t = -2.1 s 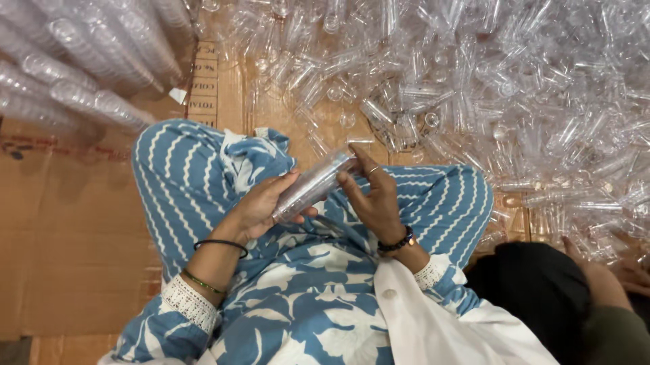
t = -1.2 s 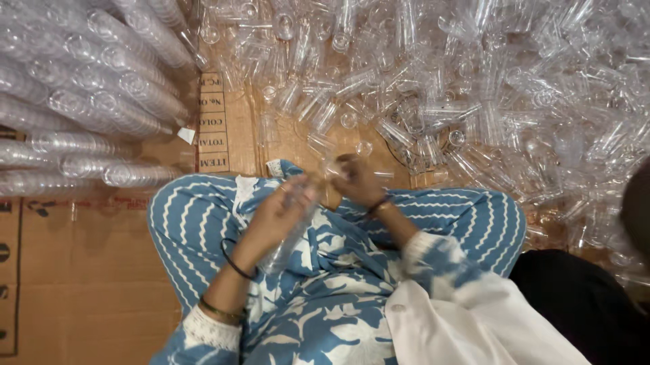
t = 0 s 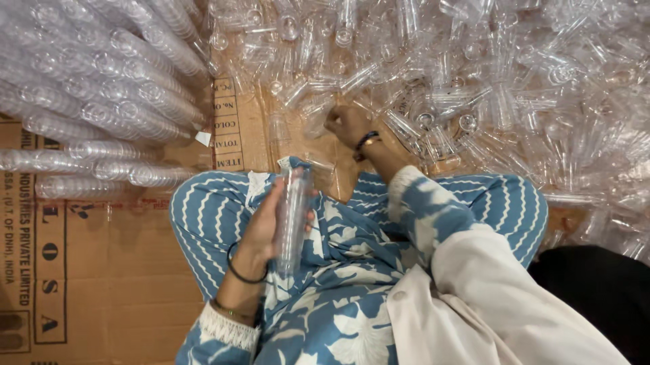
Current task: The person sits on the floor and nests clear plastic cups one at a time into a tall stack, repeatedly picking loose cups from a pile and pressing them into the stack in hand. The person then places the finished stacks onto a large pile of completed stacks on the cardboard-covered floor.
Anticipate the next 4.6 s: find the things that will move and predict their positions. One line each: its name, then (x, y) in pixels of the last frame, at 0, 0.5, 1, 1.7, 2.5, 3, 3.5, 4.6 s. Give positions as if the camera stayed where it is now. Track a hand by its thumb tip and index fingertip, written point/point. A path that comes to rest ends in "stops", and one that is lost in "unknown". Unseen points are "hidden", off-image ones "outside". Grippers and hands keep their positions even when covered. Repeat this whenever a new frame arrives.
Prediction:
tall stack of clear plastic cups: (291, 223) (308, 216) (318, 215) (346, 223) (283, 217) (289, 222) (329, 236) (274, 275)
left hand: (278, 182)/(302, 171) (302, 177)/(308, 159) (320, 182)/(321, 163) (349, 226)/(346, 189) (262, 179)/(295, 173) (277, 181)/(311, 174) (316, 191)/(346, 205) (276, 222)/(301, 206)
right hand: (325, 124)/(328, 120) (341, 126)/(354, 107) (342, 140)/(354, 124) (369, 211)/(362, 205) (327, 187)/(325, 181) (364, 158)/(378, 149) (361, 195)/(352, 197) (318, 198)/(303, 190)

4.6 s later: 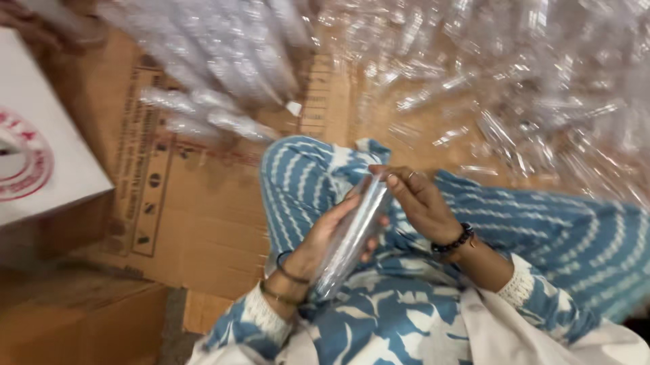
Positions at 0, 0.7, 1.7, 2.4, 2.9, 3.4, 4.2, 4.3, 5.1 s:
tall stack of clear plastic cups: (350, 238) (222, 147) (211, 145) stops
tall stack of clear plastic cups: hidden hidden hidden hidden (399, 185) (360, 116) (404, 136) (431, 148) (425, 146)
short stack of clear plastic cups: (435, 91) (435, 91) (435, 91) (435, 91) (435, 91) (441, 92) (459, 117) (454, 140) hidden
clear plastic cup: (404, 132) (404, 132) (404, 132) (421, 136) (420, 178) hidden hidden hidden hidden
clear plastic cup: (364, 111) (364, 111) (364, 111) (359, 93) (396, 185) hidden hidden hidden hidden
left hand: (349, 196)/(375, 188) (227, 140)/(235, 129) (367, 310)/(399, 302) (374, 101)/(353, 88) (415, 194)/(391, 172) (373, 97)/(362, 94) (418, 145)/(415, 115) (430, 164)/(431, 132) (430, 157)/(430, 133)
right hand: (394, 183)/(380, 173) (408, 167)/(404, 159) (444, 199)/(442, 194) (426, 140)/(428, 144) (427, 181)/(419, 190) (394, 112)/(398, 107) (476, 118)/(472, 106) (469, 145)/(460, 136) (489, 132)/(485, 128)

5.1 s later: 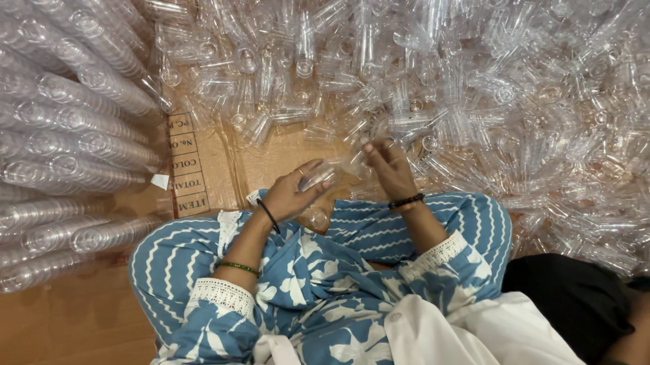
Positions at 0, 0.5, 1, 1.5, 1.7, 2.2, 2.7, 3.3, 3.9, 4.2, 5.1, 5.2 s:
tall stack of clear plastic cups: (317, 177) (278, 169) (284, 188) (330, 231) (335, 250) (338, 276) (326, 253) (271, 258) (278, 255) (296, 265) (300, 241) (300, 241)
left hand: (324, 188)/(318, 163) (258, 139)/(285, 139) (267, 153)/(295, 144) (330, 206)/(335, 172) (313, 215)/(348, 221) (358, 270)/(334, 213) (338, 266)/(316, 226) (236, 223)/(264, 203) (249, 213)/(285, 202) (281, 215)/(317, 212) (271, 239)/(310, 233) (272, 239)/(308, 232)
right hand: (365, 151)/(362, 147) (312, 132)/(301, 123) (336, 157)/(346, 135) (389, 155)/(374, 153) (376, 208)/(361, 203) (358, 235)/(351, 234) (337, 203)/(335, 204) (329, 214)/(341, 192) (364, 185)/(380, 185) (368, 168)/(360, 177) (338, 190)/(324, 191) (334, 190)/(325, 193)

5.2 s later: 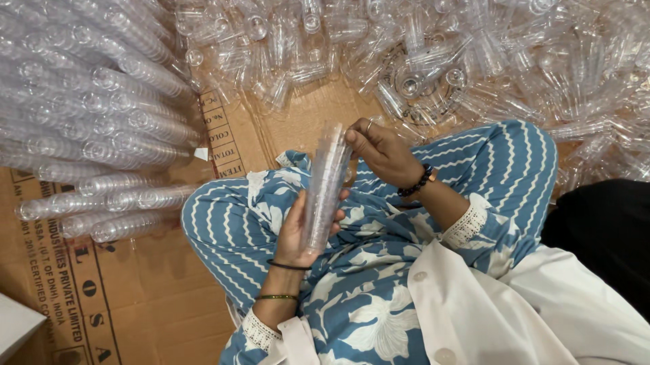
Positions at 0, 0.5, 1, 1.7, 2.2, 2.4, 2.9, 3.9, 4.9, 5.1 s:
tall stack of clear plastic cups: (326, 191) (322, 189) (322, 186) (295, 191) (304, 190) (315, 190) (299, 156) (330, 208) (180, 267) (158, 256)
left hand: (299, 191)/(333, 183) (299, 191)/(331, 181) (299, 190)/(331, 178) (265, 164)/(294, 149) (246, 158)/(248, 135) (269, 159)/(268, 143) (306, 156)/(253, 127) (311, 180)/(341, 170) (165, 250)/(187, 237) (154, 238)/(169, 230)
right hand: (352, 137)/(345, 143) (346, 132)/(337, 134) (346, 131)/(335, 133) (376, 127)/(372, 81) (337, 206)/(326, 184) (328, 188)/(321, 168) (341, 179)/(325, 174) (354, 74)/(346, 61) (311, 99)/(315, 85) (272, 110)/(272, 81)

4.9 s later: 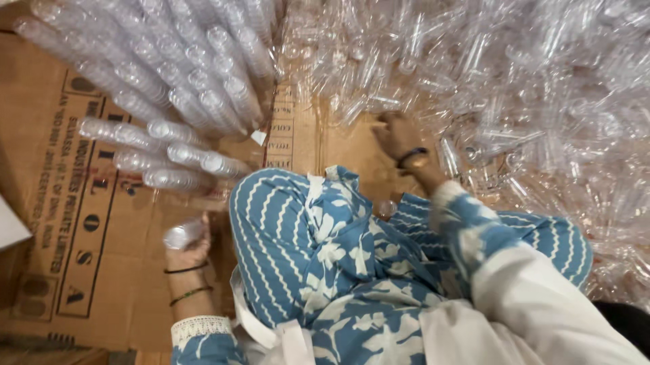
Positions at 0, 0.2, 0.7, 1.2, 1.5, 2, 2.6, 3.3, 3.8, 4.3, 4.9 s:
tall stack of clear plastic cups: (184, 235) (168, 216) stops
tall stack of clear plastic cups: hidden hidden (344, 158) (359, 158) (406, 183) (405, 204) (373, 226) (348, 231) (350, 175) (376, 206) (389, 180)
few nested clear plastic cups: (449, 157) (449, 157) (449, 157) (449, 157) (449, 157) (449, 157) (449, 157) (449, 157) (449, 157) (449, 157) (431, 178)
left hand: (175, 212)/(199, 207) (170, 197)/(185, 194) (360, 163)/(344, 135) (371, 156)/(361, 128) (409, 188)/(406, 184) (404, 222)/(403, 216) (368, 206)/(371, 206) (336, 191)/(353, 195) (339, 143)/(360, 141) (389, 190)/(391, 166) (397, 193)/(396, 153)
right hand: (373, 128)/(380, 117) (332, 123)/(343, 98) (367, 143)/(366, 144) (389, 128)/(400, 119) (431, 156)/(429, 145) (433, 189)/(433, 187) (383, 234)/(400, 220) (384, 220)/(395, 193) (406, 181)/(409, 172) (403, 185)/(396, 180) (447, 191)/(448, 168)

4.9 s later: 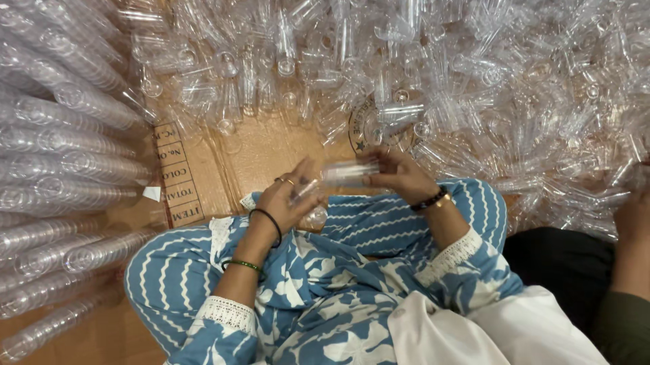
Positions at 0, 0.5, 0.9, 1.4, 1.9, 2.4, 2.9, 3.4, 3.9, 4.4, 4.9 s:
tall stack of clear plastic cups: (308, 189) (329, 201) (329, 246) (324, 253) (325, 251) (307, 273) (248, 210) (293, 216) (276, 209) (187, 337) (91, 329)
few nested clear plastic cups: (348, 172) (338, 190) hidden hidden hidden hidden hidden hidden hidden hidden hidden
left hand: (319, 200)/(306, 158) (338, 211)/(326, 174) (311, 206)/(342, 205) (304, 213)/(342, 211) (301, 204)/(344, 207) (292, 231)/(317, 213) (222, 184)/(222, 154) (312, 204)/(297, 159) (261, 183)/(275, 158) (139, 325)/(174, 288) (83, 309)/(86, 291)
right hand: (368, 180)/(363, 156) (359, 190)/(346, 172) (361, 197)/(349, 189) (358, 206)/(345, 193) (346, 224)/(348, 185) (322, 265)/(325, 207) (310, 141)/(320, 118) (316, 172)/(307, 170) (310, 125)/(301, 146) (289, 199)/(277, 172) (244, 133)/(244, 118)

